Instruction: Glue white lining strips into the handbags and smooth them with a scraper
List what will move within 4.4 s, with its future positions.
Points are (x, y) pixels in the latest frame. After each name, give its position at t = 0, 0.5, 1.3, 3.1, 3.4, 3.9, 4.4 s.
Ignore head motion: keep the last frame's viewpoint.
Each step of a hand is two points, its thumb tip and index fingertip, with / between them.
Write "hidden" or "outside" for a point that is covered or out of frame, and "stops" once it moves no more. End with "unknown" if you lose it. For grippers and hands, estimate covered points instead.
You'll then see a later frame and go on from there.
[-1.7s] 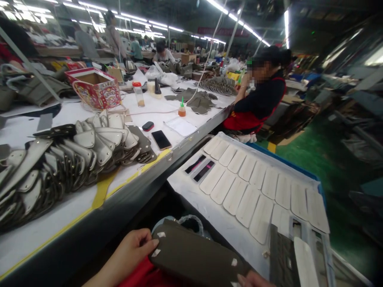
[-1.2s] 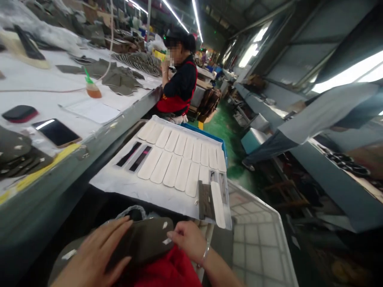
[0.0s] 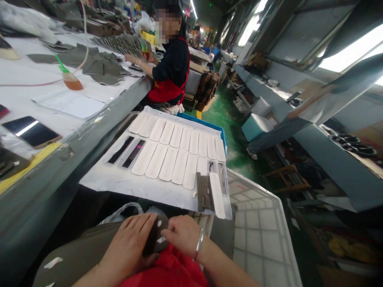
olive-gray bag panel with white tape tabs: (109, 246) (110, 252) (88, 257) (103, 252) (106, 250) (108, 247) (108, 243)
left hand: (149, 247)/(156, 218) (75, 274)/(75, 252) (29, 273)/outside (141, 264)/(145, 224) (156, 245)/(160, 218) (158, 244)/(158, 220) (154, 248)/(157, 217)
right hand: (164, 234)/(172, 239) (154, 228)/(161, 210) outside/(52, 246) (169, 220)/(173, 223) (164, 228)/(168, 233) (162, 227)/(167, 229) (162, 231)/(165, 231)

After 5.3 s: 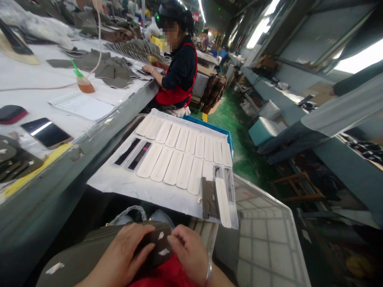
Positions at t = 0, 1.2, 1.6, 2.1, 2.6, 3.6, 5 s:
olive-gray bag panel with white tape tabs: (111, 251) (119, 251) (113, 259) (108, 259) (111, 257) (99, 259) (99, 260)
left hand: (151, 246)/(154, 234) (156, 232)/(158, 228) (159, 257)/(164, 225) (160, 253)/(164, 225) (161, 253)/(164, 226) (38, 272)/outside (41, 274)/outside
right hand: (170, 238)/(171, 246) (166, 236)/(172, 240) (166, 240)/(173, 243) (168, 242)/(175, 247) (169, 242)/(172, 249) outside/(104, 233) outside/(58, 252)

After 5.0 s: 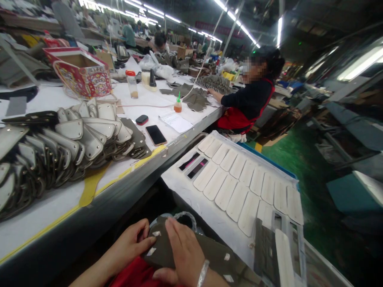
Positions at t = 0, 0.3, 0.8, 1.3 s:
olive-gray bag panel with white tape tabs: (189, 252) (187, 249) (188, 256) (197, 262)
left hand: (156, 236)/(143, 240) (156, 233)/(143, 236) (169, 259)/(180, 223) (191, 273)/(193, 238)
right hand: (155, 281)/(165, 226) (150, 262)/(159, 221) outside/(202, 241) (205, 274)/(205, 235)

